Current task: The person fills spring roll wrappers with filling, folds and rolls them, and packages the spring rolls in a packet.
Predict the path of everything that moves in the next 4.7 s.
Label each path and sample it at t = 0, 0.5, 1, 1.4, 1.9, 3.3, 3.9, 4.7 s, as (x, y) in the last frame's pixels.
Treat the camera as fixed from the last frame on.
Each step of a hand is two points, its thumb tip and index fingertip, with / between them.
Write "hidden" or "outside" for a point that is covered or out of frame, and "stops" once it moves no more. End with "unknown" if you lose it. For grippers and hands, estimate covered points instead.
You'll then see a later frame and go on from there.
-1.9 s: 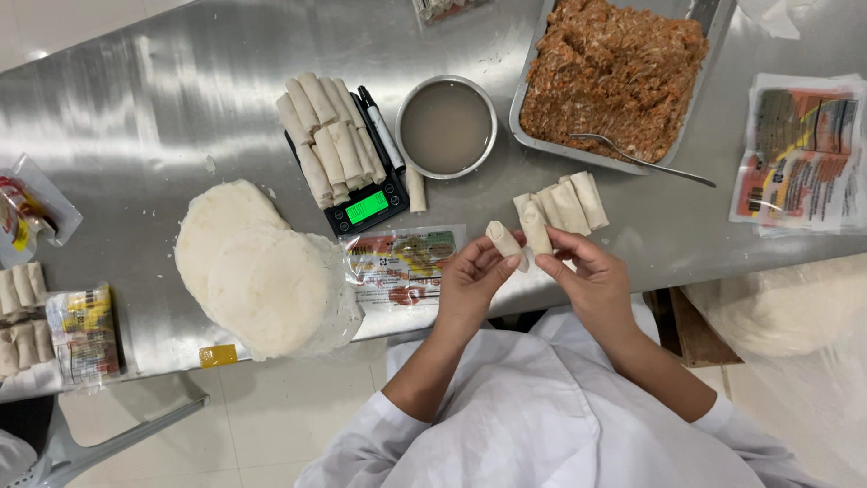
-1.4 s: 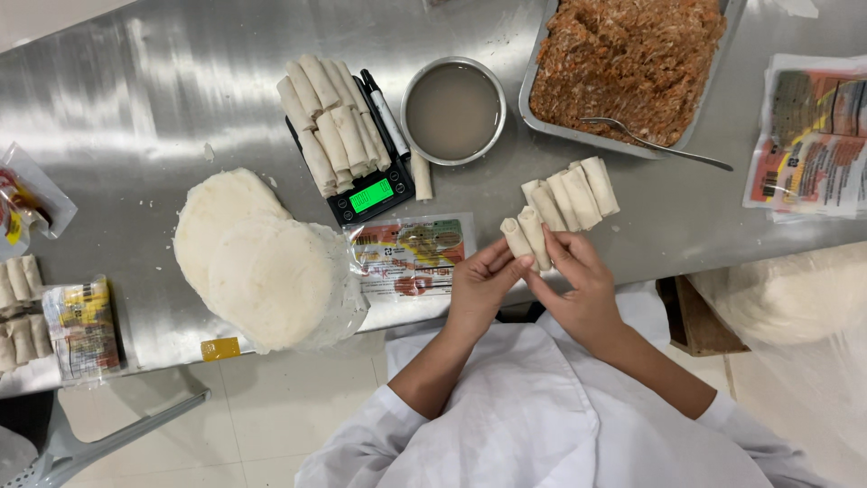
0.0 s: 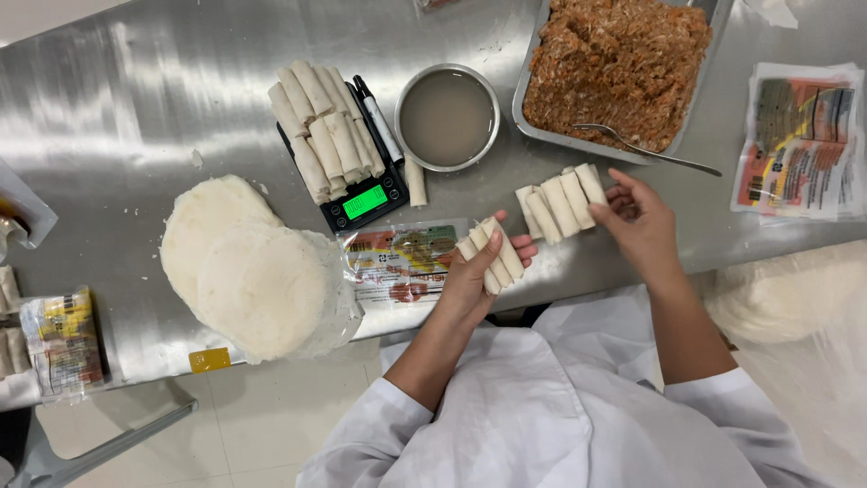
first bunch of white spring rolls: (490, 255) (497, 267) (497, 262) (503, 262) (475, 252) (494, 272) (502, 332) (511, 274)
left hand: (501, 232)/(508, 215) (518, 240)/(516, 245) (526, 244)/(519, 256) (534, 239)/(529, 250) (492, 234)/(488, 221) (516, 273)/(503, 271) (498, 356)/(511, 337) (478, 269)/(471, 270)
right hand: (591, 206)/(613, 173) (541, 265)/(530, 248) (527, 277)/(531, 244) (523, 277)/(537, 241) (568, 219)/(579, 197) (534, 275)/(526, 252) (525, 343)/(498, 293) (518, 306)/(531, 256)

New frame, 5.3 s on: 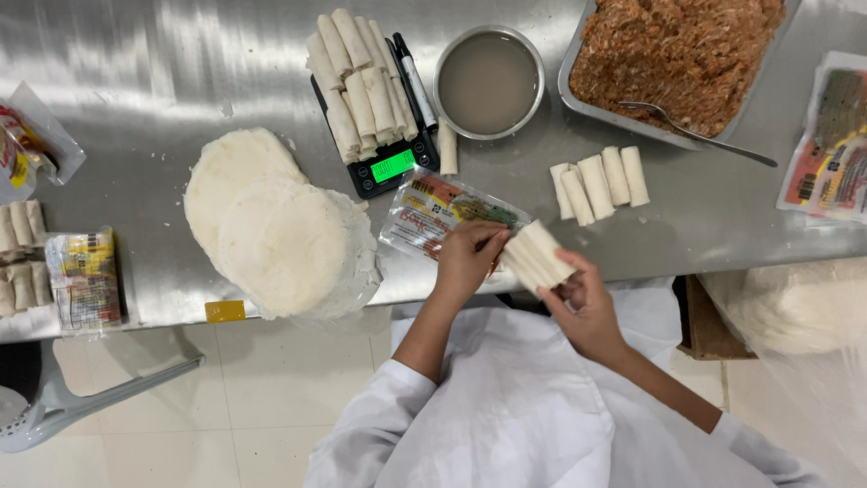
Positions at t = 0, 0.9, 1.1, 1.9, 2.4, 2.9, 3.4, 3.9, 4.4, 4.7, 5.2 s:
first bunch of white spring rolls: (538, 258) (545, 237) (531, 242) (505, 225) (495, 217) (485, 215) (500, 188) (500, 188) (490, 200) stops
clear printed plastic packet: (450, 220) (486, 212) (477, 222) (516, 237) (512, 232) (505, 232) (525, 215) (525, 215) (511, 220) stops
left hand: (508, 228)/(510, 226) (542, 254)/(545, 241) (550, 255)/(551, 242) (476, 258)/(479, 263) (531, 272)/(546, 280) (482, 257)/(488, 264) (520, 200)/(492, 205) (580, 218)/(559, 155) (509, 264)/(513, 281) (524, 271)/(526, 282) (537, 282)/(537, 282)
right hand: (544, 294)/(563, 254) (543, 276)/(557, 225) (526, 287)/(537, 237) (548, 227)/(538, 210) (530, 273)/(530, 253) (535, 258)/(526, 233) (555, 294)/(548, 288) (579, 233)/(601, 199) (542, 283)/(538, 273) (542, 257)/(530, 252) (510, 274)/(501, 252)

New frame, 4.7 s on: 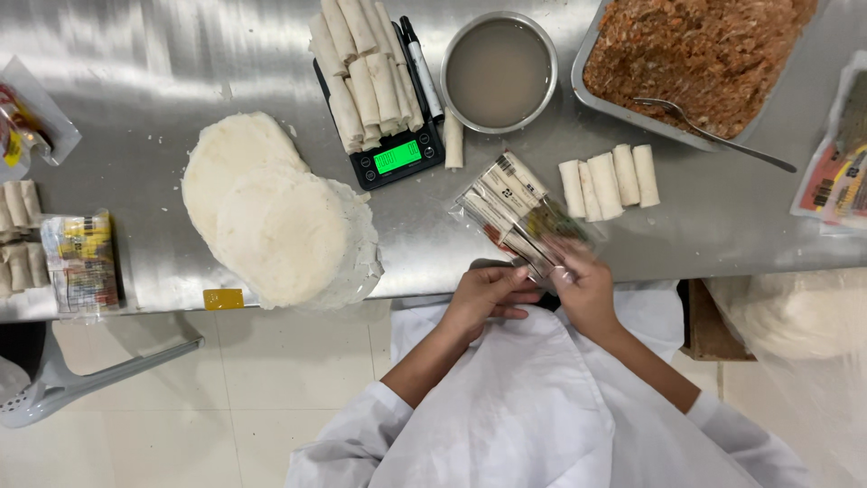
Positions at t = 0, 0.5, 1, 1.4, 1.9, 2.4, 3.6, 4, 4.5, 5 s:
second bunch of white spring rolls: (612, 180) (612, 180) (612, 180) (612, 180) (612, 180) (610, 180) (523, 224) (542, 236) (512, 224) (524, 243)
left hand: (529, 267)/(531, 278) (543, 279)/(542, 278) (502, 222)/(481, 178) (496, 246)/(522, 214) (528, 177)/(536, 156) (591, 199)/(576, 167) (535, 196)/(550, 193) (581, 231)/(577, 208) (521, 194)/(532, 186) (558, 230)/(553, 219)
right hand: (549, 254)/(537, 249) (515, 270)/(507, 247) (535, 237)/(525, 222) (548, 250)/(541, 209) (638, 215)/(638, 205) (640, 197)/(650, 173) (639, 183)/(648, 164) (572, 247)/(574, 220) (622, 193)/(626, 172) (583, 239)/(580, 218)

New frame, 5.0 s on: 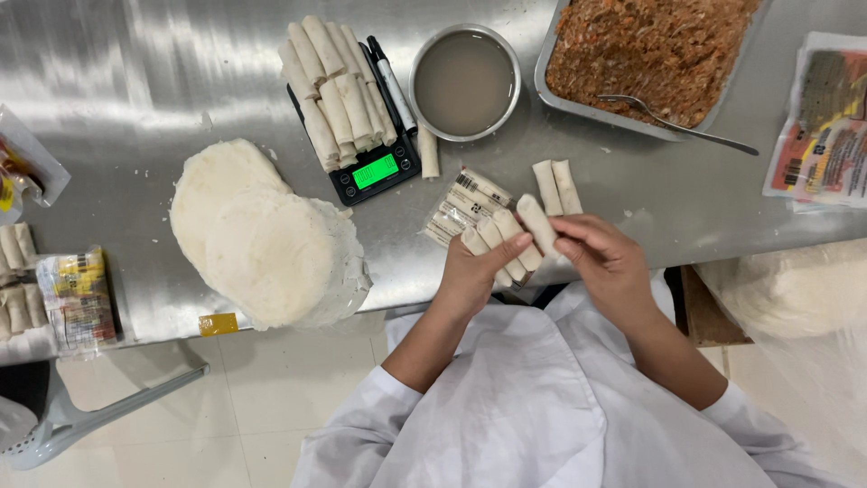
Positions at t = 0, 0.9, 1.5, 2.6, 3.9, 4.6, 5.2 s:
second bunch of white spring rolls: (503, 247) (487, 225) (533, 263) (555, 286) (571, 257) (516, 245) (507, 244)
clear printed plastic packet: (482, 220) (482, 220) (482, 220) (497, 242) (523, 229) (497, 230) (483, 227)
left hand: (532, 232)/(528, 221) (505, 209)/(501, 196) (552, 242)/(547, 247) (478, 225)/(471, 184) (514, 234)/(510, 227) (478, 227)/(473, 192) (488, 244)/(481, 206)
right hand: (557, 239)/(553, 218) (569, 209)/(579, 180) (572, 268)/(566, 242) (576, 311)/(583, 249) (571, 297)/(582, 239) (525, 282)/(541, 224) (512, 279)/(524, 225)

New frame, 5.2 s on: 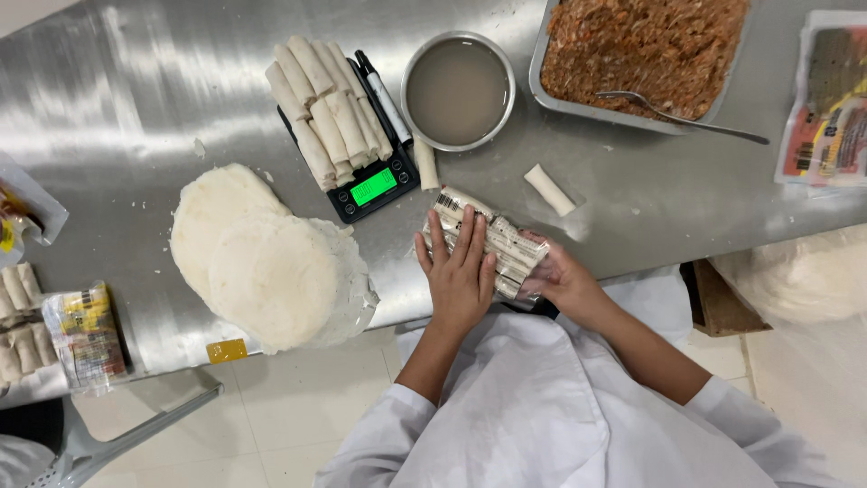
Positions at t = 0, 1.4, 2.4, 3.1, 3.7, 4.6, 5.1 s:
first bunch of white spring rolls: (458, 221) (520, 216) (520, 216) (520, 216) (520, 216) (480, 160) outside
second bunch of white spring rolls: (513, 258) (565, 256) (565, 256) (565, 256) (565, 256) (573, 167) outside
white spring roll: (550, 190) (593, 264) hidden hidden hidden hidden hidden
clear printed plastic packet: (488, 244) (526, 216) (526, 218) (530, 215) (528, 242) (553, 164) outside
left hand: (493, 254)/(483, 217) (559, 287)/(541, 268) (554, 285)/(546, 286) (542, 273)/(552, 244) (558, 312)/(568, 279) (419, 257)/(420, 237) (416, 257)/(413, 237)
right hand: (520, 286)/(528, 230) (606, 271)/(597, 254) (548, 278)/(563, 259) (559, 258)/(580, 188) (568, 309)/(568, 306) (624, 160)/(619, 172) outside

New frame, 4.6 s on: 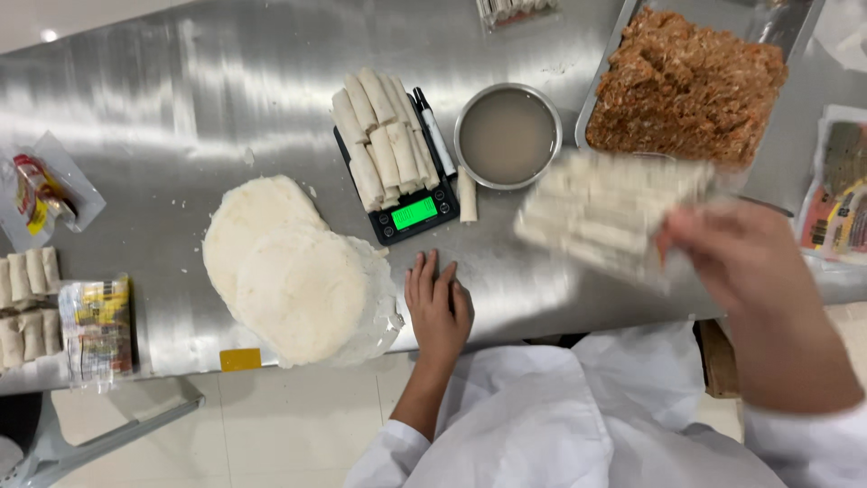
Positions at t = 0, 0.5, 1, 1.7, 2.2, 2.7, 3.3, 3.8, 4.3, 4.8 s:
first bunch of white spring rolls: (566, 203) outside hidden hidden hidden hidden hidden hidden hidden hidden
second bunch of white spring rolls: (643, 220) outside outside (519, 9) hidden hidden hidden hidden hidden hidden
clear printed plastic packet: (612, 214) outside outside (517, 19) stops
clear printed plastic packet: (839, 187) (839, 187) (839, 187) (839, 187) (853, 190) (838, 199) (510, 301) (534, 334) (485, 330) (434, 274)
left hand: (452, 285)/(455, 266) (450, 284)/(450, 265) (451, 287)/(450, 268) (454, 291)/(453, 271) (454, 290)/(451, 271) (470, 282)/(461, 262) (524, 318)/(515, 311) (521, 348)/(513, 327) (588, 398)/(596, 364) (461, 353)/(446, 264)
right hand: (669, 217)/(664, 228) outside/(508, 8) (528, 2)/(508, 6) outside (816, 206)/(842, 190) (844, 221)/(808, 212) (538, 299)/(531, 299) (554, 336)/(528, 328) (505, 320)/(490, 298) (551, 236)/(530, 230)

